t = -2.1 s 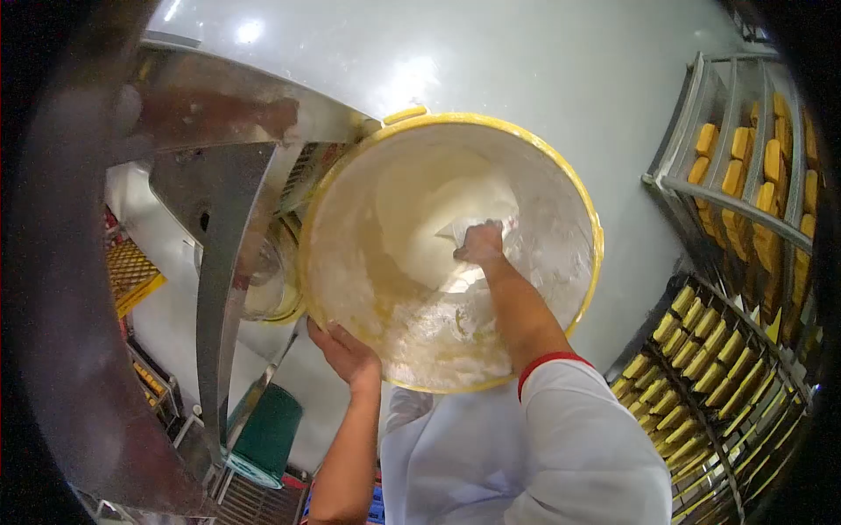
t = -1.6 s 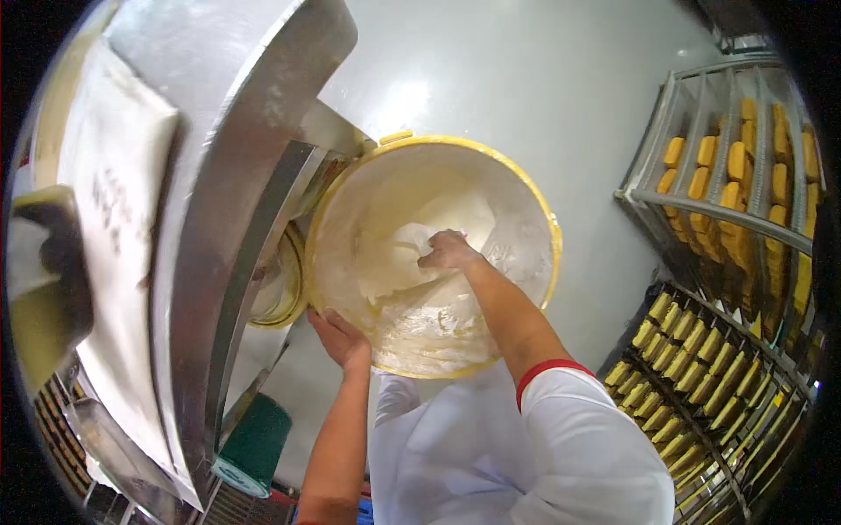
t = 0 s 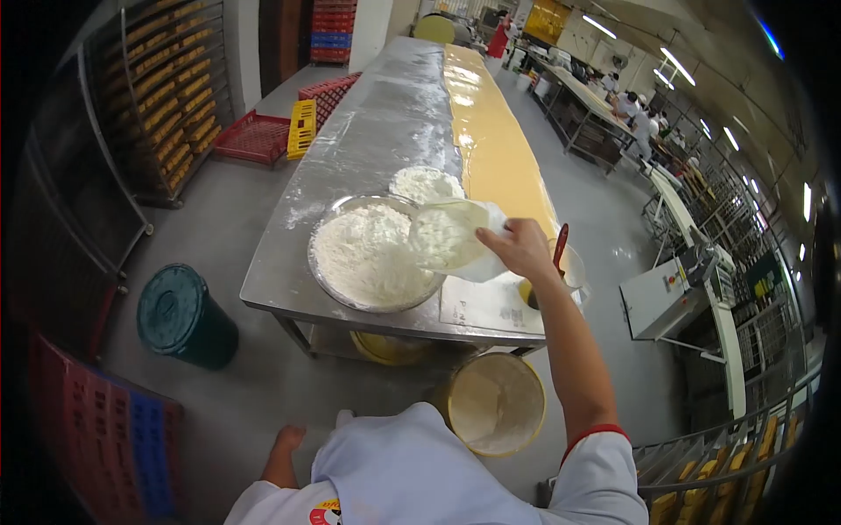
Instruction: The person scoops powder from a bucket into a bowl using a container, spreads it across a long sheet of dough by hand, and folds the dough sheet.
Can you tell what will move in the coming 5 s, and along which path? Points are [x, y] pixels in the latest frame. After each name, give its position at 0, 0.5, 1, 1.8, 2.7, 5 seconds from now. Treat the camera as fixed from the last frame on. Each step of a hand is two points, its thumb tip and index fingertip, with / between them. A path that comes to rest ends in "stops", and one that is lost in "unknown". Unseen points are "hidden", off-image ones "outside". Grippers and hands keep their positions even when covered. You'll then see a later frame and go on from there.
white plastic jug scoop: [457, 239] [416, 176] [393, 175] [473, 200] [546, 439] hidden
left hand: [307, 432]/[303, 431] [296, 448]/[294, 459] [299, 437]/[301, 439] [311, 438]/[307, 432] [402, 431]/[390, 428] [441, 216]/[434, 224]
right hand: [485, 233]/[504, 247] [416, 216]/[429, 195] [411, 218]/[415, 195] [501, 229]/[523, 240] [528, 473]/[537, 460] [622, 274]/[621, 278]

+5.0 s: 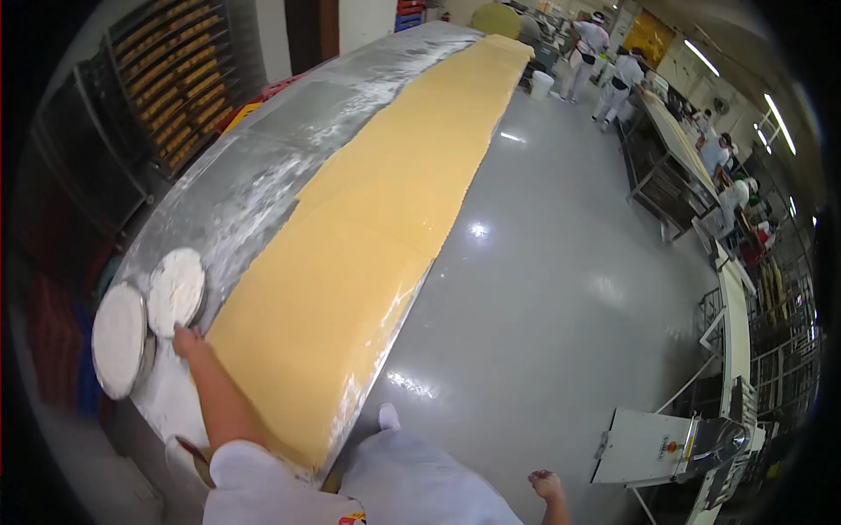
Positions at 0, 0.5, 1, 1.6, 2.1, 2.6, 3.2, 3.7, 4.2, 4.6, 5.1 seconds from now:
small shallow metal bowl of powder: [176, 291] [184, 269] [284, 185] [438, 109] [480, 90] [483, 75] [480, 54] [497, 42] [497, 43] [507, 47] [510, 53]
left hand: [179, 322]/[180, 326] [190, 295]/[193, 294] [304, 204]/[296, 206] [452, 98]/[449, 97] [494, 80]/[492, 80] [494, 66]/[491, 65] [494, 54]/[487, 57] [507, 47]/[499, 49] [508, 47]/[506, 49] [519, 47]/[516, 48] [523, 48]/[520, 48]
right hand: [527, 478]/[528, 478] [549, 420]/[544, 414] [546, 221]/[545, 223] [509, 80]/[506, 73] [498, 67]/[495, 64] [497, 45]/[494, 47] [572, 49]/[571, 49] [528, 54]/[526, 55] [537, 44]/[539, 44] [518, 33]/[513, 32] [523, 44]/[518, 42]

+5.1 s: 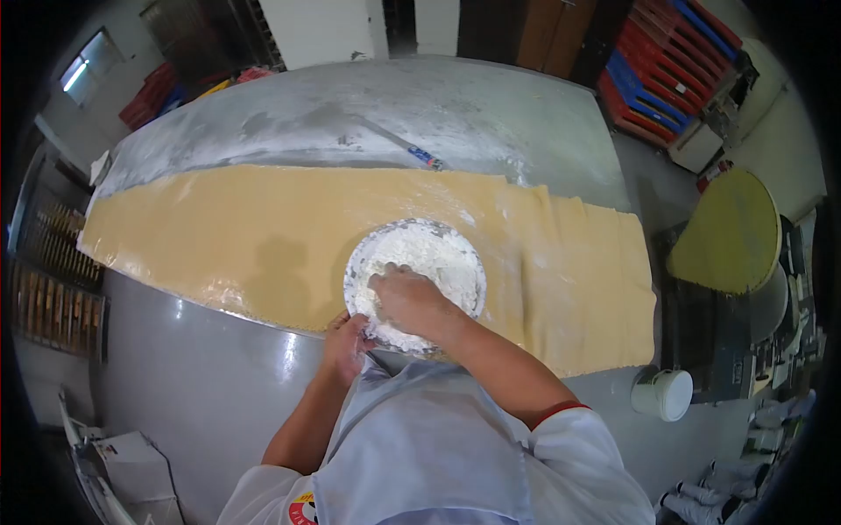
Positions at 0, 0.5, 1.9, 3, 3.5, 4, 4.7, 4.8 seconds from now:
small shallow metal bowl of powder: [414, 285] [367, 290] [190, 307] [192, 296] [196, 280] [147, 288] [127, 303] [130, 303]
left hand: [365, 318]/[371, 306] [324, 333]/[328, 321] [176, 345]/[181, 340] [175, 333]/[176, 327] [177, 313]/[181, 306] [132, 319]/[134, 315] [118, 334]/[121, 330] [120, 334]/[123, 331]
right hand: [384, 309]/[382, 285] [564, 217]/[555, 207] [380, 286]/[380, 273] [175, 295]/[166, 269] [169, 269]/[168, 260] [389, 335]/[423, 335] [283, 256]/[298, 260] [342, 262]/[359, 263]

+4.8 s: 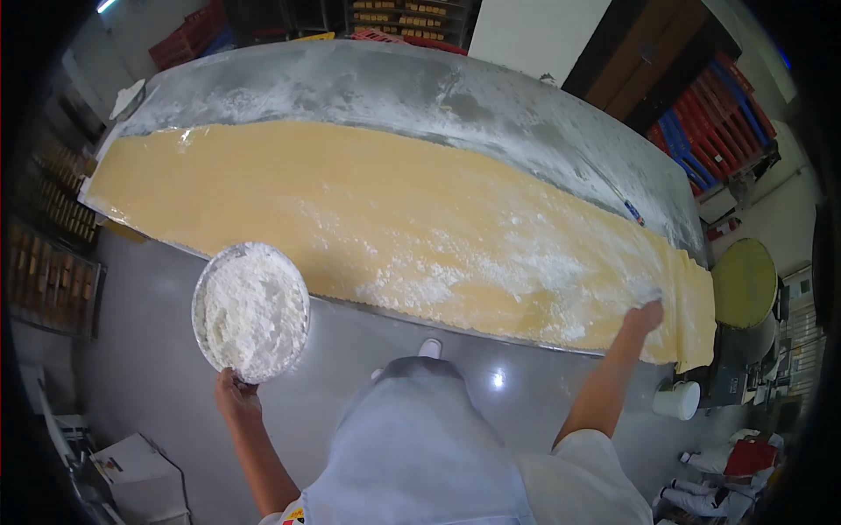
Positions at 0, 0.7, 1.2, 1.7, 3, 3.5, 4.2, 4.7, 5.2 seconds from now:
small shallow metal bowl of powder: [251, 312] [352, 253] [369, 240] [223, 239] [200, 246] [151, 258] [188, 225] [180, 206] [126, 214]
left hand: [227, 369]/[229, 360] [308, 295]/[310, 284] [322, 273]/[327, 261] [189, 276]/[193, 270] [169, 286]/[175, 281] [133, 300]/[137, 295] [163, 260]/[168, 253] [153, 240]/[159, 235] [109, 243]/[113, 238]
right hand: [642, 292]/[649, 294] [362, 267]/[349, 230] [366, 200]/[357, 192] [509, 229]/[524, 223] [489, 239]/[504, 228] [272, 223]/[279, 199] [178, 233]/[180, 218] [282, 130]/[280, 129] [247, 178]/[261, 163]

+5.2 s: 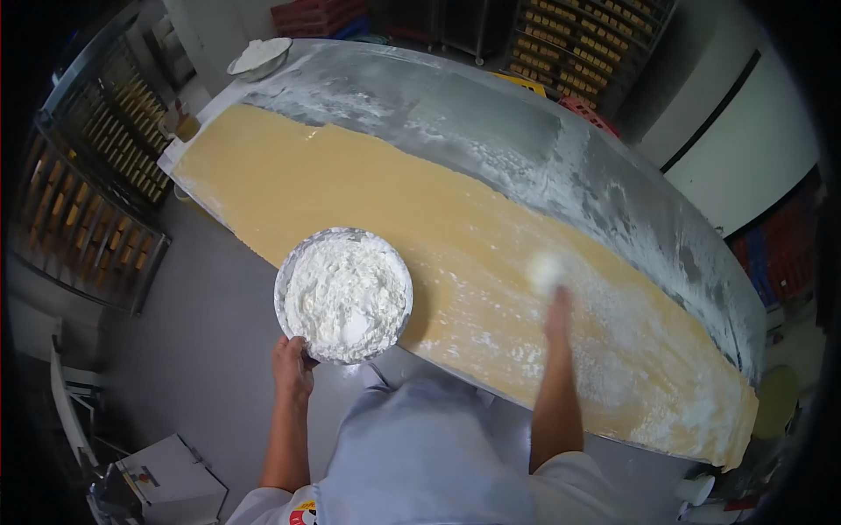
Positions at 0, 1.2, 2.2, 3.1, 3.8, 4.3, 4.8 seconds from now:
small shallow metal bowl of powder: [343, 295] [277, 274] [269, 229] [211, 185] [192, 172] [191, 169] [153, 166]
left hand: [303, 340]/[306, 329] [238, 313]/[248, 301] [241, 273]/[247, 266] [189, 218]/[195, 214] [175, 200]/[180, 197] [169, 198]/[174, 197] [137, 194]/[140, 193]
right hand: [556, 304]/[571, 289] [628, 361]/[627, 350] [270, 264]/[272, 233] [439, 215]/[451, 214] [187, 189]/[190, 178] [296, 147]/[300, 141] [257, 189]/[270, 187]

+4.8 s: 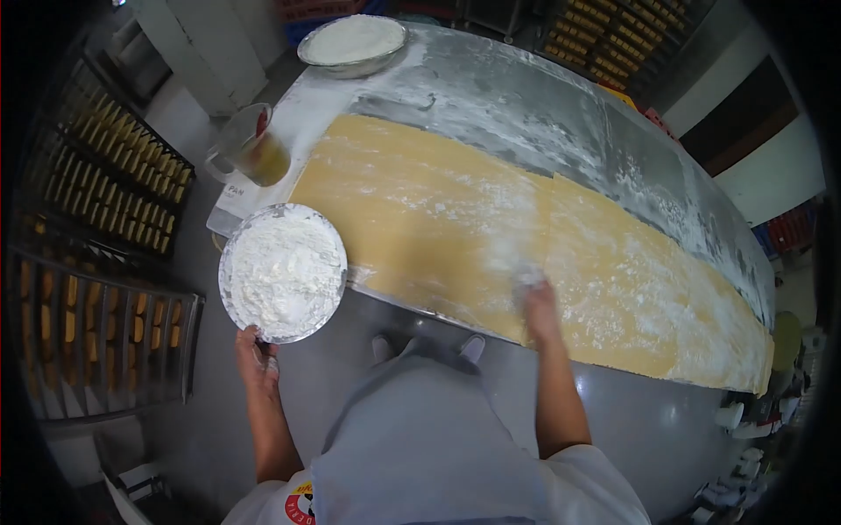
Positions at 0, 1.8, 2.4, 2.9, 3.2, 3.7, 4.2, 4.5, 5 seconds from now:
small shallow metal bowl of powder: [282, 273] [410, 86] [435, 74] [435, 74] [435, 74] hidden hidden hidden hidden
left hand: [253, 329]/[253, 320] [390, 109]/[388, 105] [472, 173]/[469, 168] [537, 268]/[541, 256] [592, 297]/[595, 289] [709, 421]/[711, 417] [727, 423]/[728, 420] [745, 384]/[746, 380] [763, 391]/[764, 388]
right hand: [543, 285]/[542, 273] [485, 298]/[494, 287] [510, 273]/[526, 241] [595, 431]/[610, 423] [627, 465]/[628, 461] [522, 510]/[517, 511] [618, 497]/[611, 503] [685, 475]/[681, 478] [677, 476]/[672, 480]

